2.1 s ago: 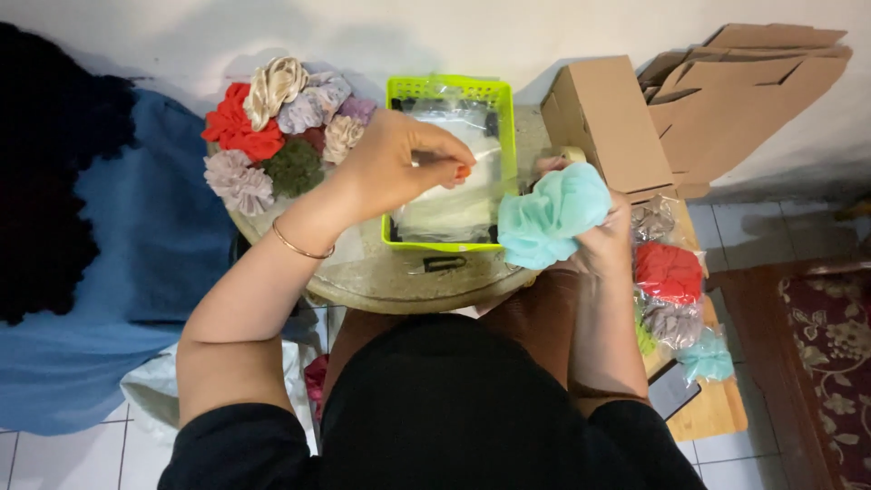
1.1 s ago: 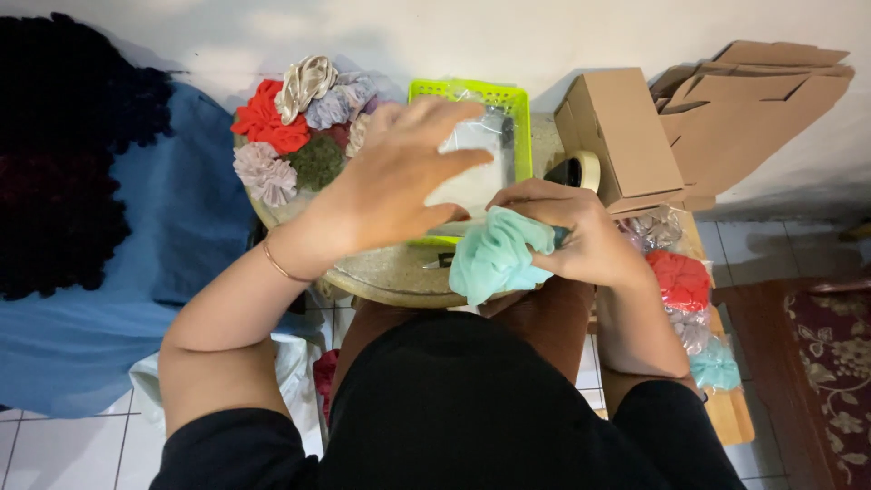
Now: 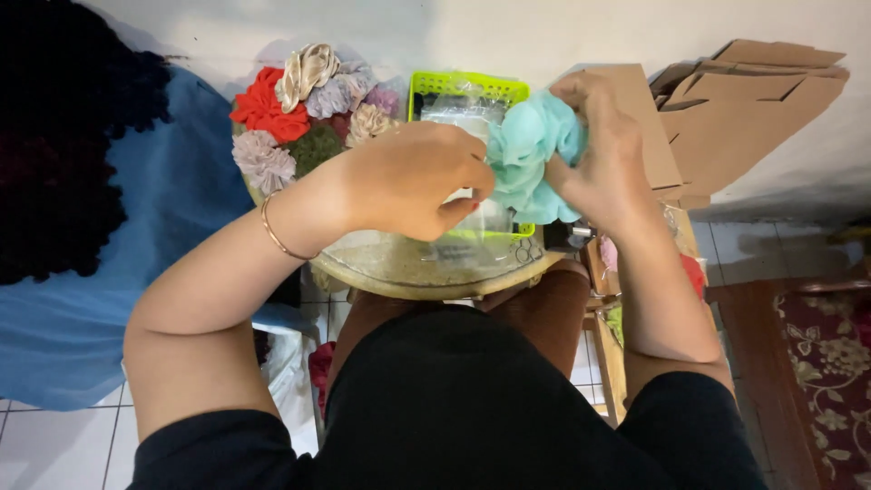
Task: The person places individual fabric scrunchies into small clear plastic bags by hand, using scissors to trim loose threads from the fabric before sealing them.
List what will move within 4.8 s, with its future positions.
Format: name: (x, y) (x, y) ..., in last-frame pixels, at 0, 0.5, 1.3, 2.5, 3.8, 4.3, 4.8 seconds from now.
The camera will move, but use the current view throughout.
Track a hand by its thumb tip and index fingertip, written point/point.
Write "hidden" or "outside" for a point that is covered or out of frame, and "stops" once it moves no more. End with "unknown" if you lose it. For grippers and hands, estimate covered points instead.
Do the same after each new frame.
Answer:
mint green scrunchie: (533, 157) (528, 197) (500, 142) (452, 151) (429, 157) (472, 192) (437, 203)
small clear plastic bag: (465, 225) (469, 213) (454, 119) (410, 120) (434, 150) (479, 185) (459, 201)
left hand: (466, 202)/(465, 203) (472, 183)/(473, 194) (517, 202)/(528, 180) (485, 190)/(450, 139) (424, 171)/(404, 145) (442, 249)/(461, 183) (410, 210)/(419, 185)
right hand: (555, 151)/(562, 88) (520, 191)/(502, 165) (501, 143)/(504, 112) (479, 183)/(502, 149) (470, 206)/(493, 152) (523, 209)/(514, 194) (572, 182)/(568, 148)

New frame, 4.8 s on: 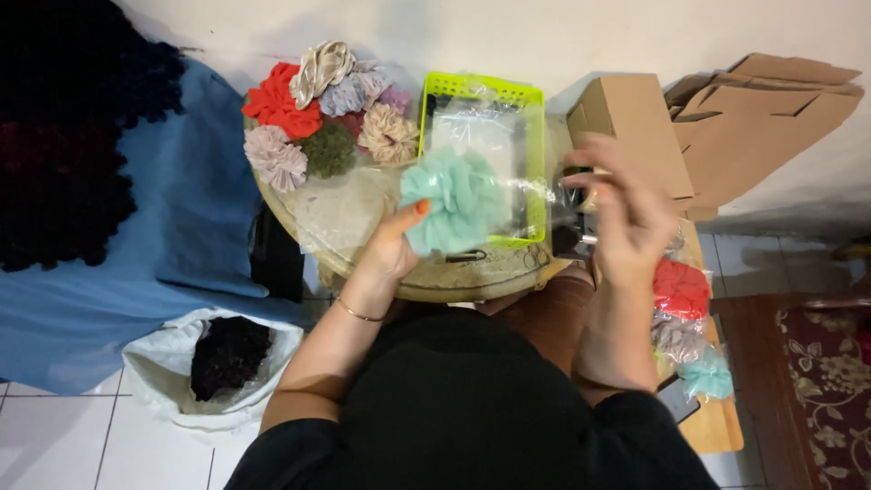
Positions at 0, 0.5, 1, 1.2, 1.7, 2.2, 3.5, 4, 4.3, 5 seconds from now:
mint green scrunchie: (453, 200) (473, 189) (497, 207) (491, 227) (486, 232) (480, 233) (460, 297) stops
small clear plastic bag: (479, 197) (490, 170) (497, 191) (491, 211) (488, 219) (480, 225) (460, 289) stops
left hand: (427, 205)/(436, 181) (402, 194)/(425, 167) (410, 192)/(410, 138) (452, 235)/(460, 134) (473, 196)/(480, 158) (461, 188)/(462, 175) (454, 263)/(458, 250) (435, 271)/(444, 271) (416, 276)/(426, 285) (468, 301)/(443, 217)
right hand: (599, 182)/(596, 147) (539, 176)/(538, 168) (553, 182)/(561, 189) (518, 213)/(538, 210) (519, 202)/(542, 203) (517, 222)/(506, 181) (495, 259)/(490, 253) (511, 266)/(498, 274) (510, 263)/(492, 278) (516, 275)/(492, 291)

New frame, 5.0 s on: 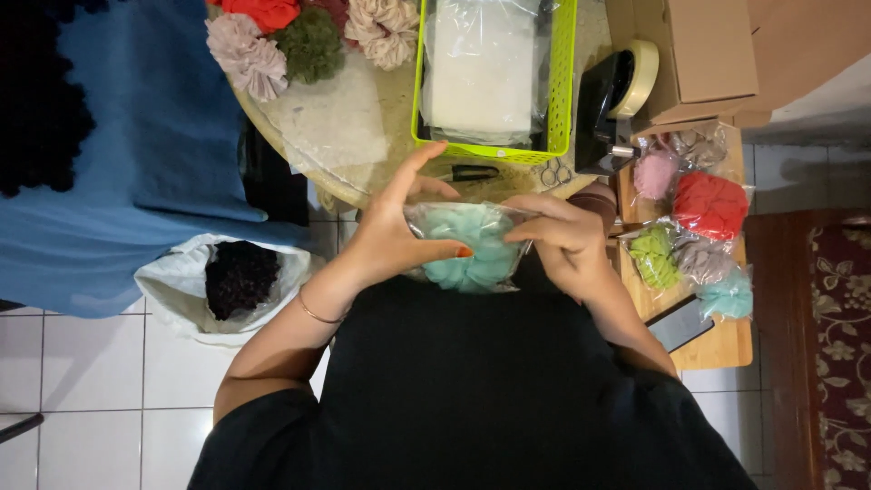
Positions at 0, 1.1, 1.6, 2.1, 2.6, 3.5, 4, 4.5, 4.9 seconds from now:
mint green scrunchie: (467, 245) (476, 243) (535, 120) (489, 160) (442, 178) (442, 180) (480, 249) (539, 241) (747, 221)
small clear plastic bag: (467, 244) (474, 242) (527, 114) (484, 160) (441, 181) (441, 182) (480, 243) (542, 237) (745, 224)
left hand: (471, 252)/(444, 146) (444, 212)/(455, 189) (417, 145)/(415, 106) (453, 146)/(473, 134) (437, 109)/(505, 90) (408, 126)/(471, 120) (447, 151)/(509, 160) (544, 234)/(548, 191) (472, 192)/(485, 163)
right hand: (532, 219)/(501, 239) (518, 217)/(519, 209) (545, 177)/(554, 176) (526, 178)/(542, 89) (450, 189)/(448, 108) (456, 178)/(447, 115) (526, 231)/(547, 142) (569, 255)/(593, 207) (768, 240)/(795, 227)

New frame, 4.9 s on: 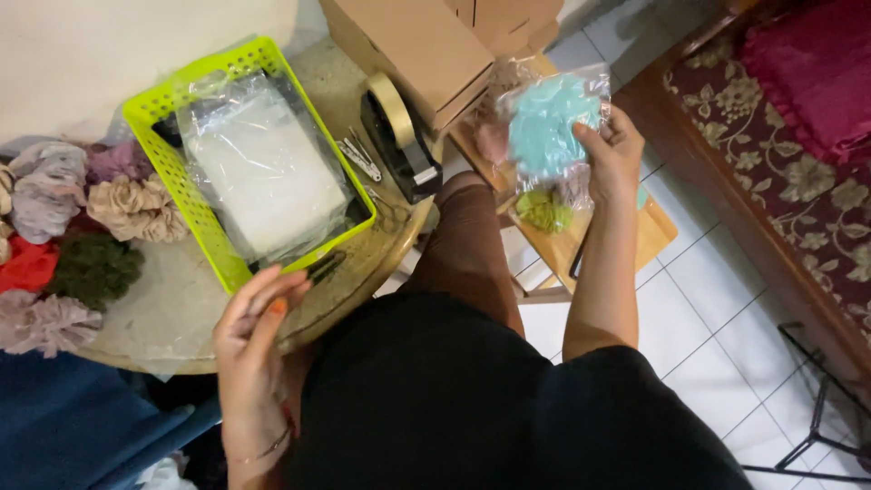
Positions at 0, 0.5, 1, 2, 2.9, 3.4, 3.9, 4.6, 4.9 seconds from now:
mint green scrunchie: (554, 125) (509, 76) (483, 82) stops
small clear plastic bag: (554, 128) (511, 76) (483, 82) stops
beige ruffled scrunchie: (136, 208) (136, 208) (136, 208) (136, 208) (123, 195) (189, 189) (189, 195) stops
black thread snips: (324, 267) (324, 267) (324, 267) (302, 278) (219, 147) (233, 147) (228, 172) (246, 172) (227, 165)
left hand: (281, 306)/(278, 268) (237, 314)/(224, 289) (178, 339)/(153, 319) (130, 274)/(93, 263) (132, 199)/(38, 181) (188, 191)/(144, 158) (199, 202)/(147, 157) (183, 201)/(150, 162) (183, 198)/(150, 161)
right hand: (578, 131)/(592, 104) (530, 70)/(554, 62) (535, 68)/(539, 53) (287, 297)/(265, 282) (187, 191)/(172, 160) (200, 185)/(188, 176) (205, 196)/(193, 193) (209, 168)/(223, 194) (209, 180)/(195, 177)

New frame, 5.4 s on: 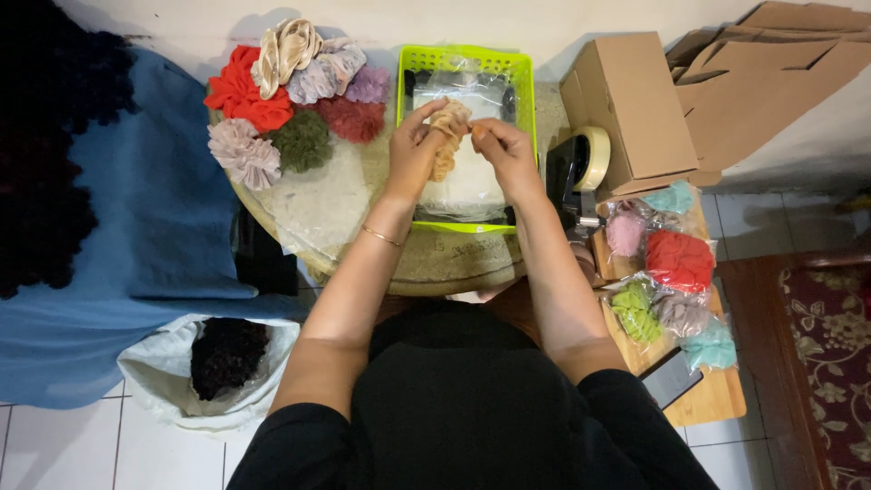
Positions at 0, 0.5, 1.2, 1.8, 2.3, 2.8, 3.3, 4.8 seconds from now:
left hand: (445, 133)/(449, 99) (445, 129)/(452, 97) (446, 136)/(448, 95) (445, 133)/(447, 97) (448, 118)/(446, 77) (452, 130)/(452, 80) stops
right hand: (478, 128)/(464, 127) (470, 130)/(456, 134) (485, 123)/(471, 111) (468, 126)/(456, 120) (468, 111)/(456, 101) (470, 121)/(461, 122) (477, 116)/(465, 103) (471, 117)/(463, 102)

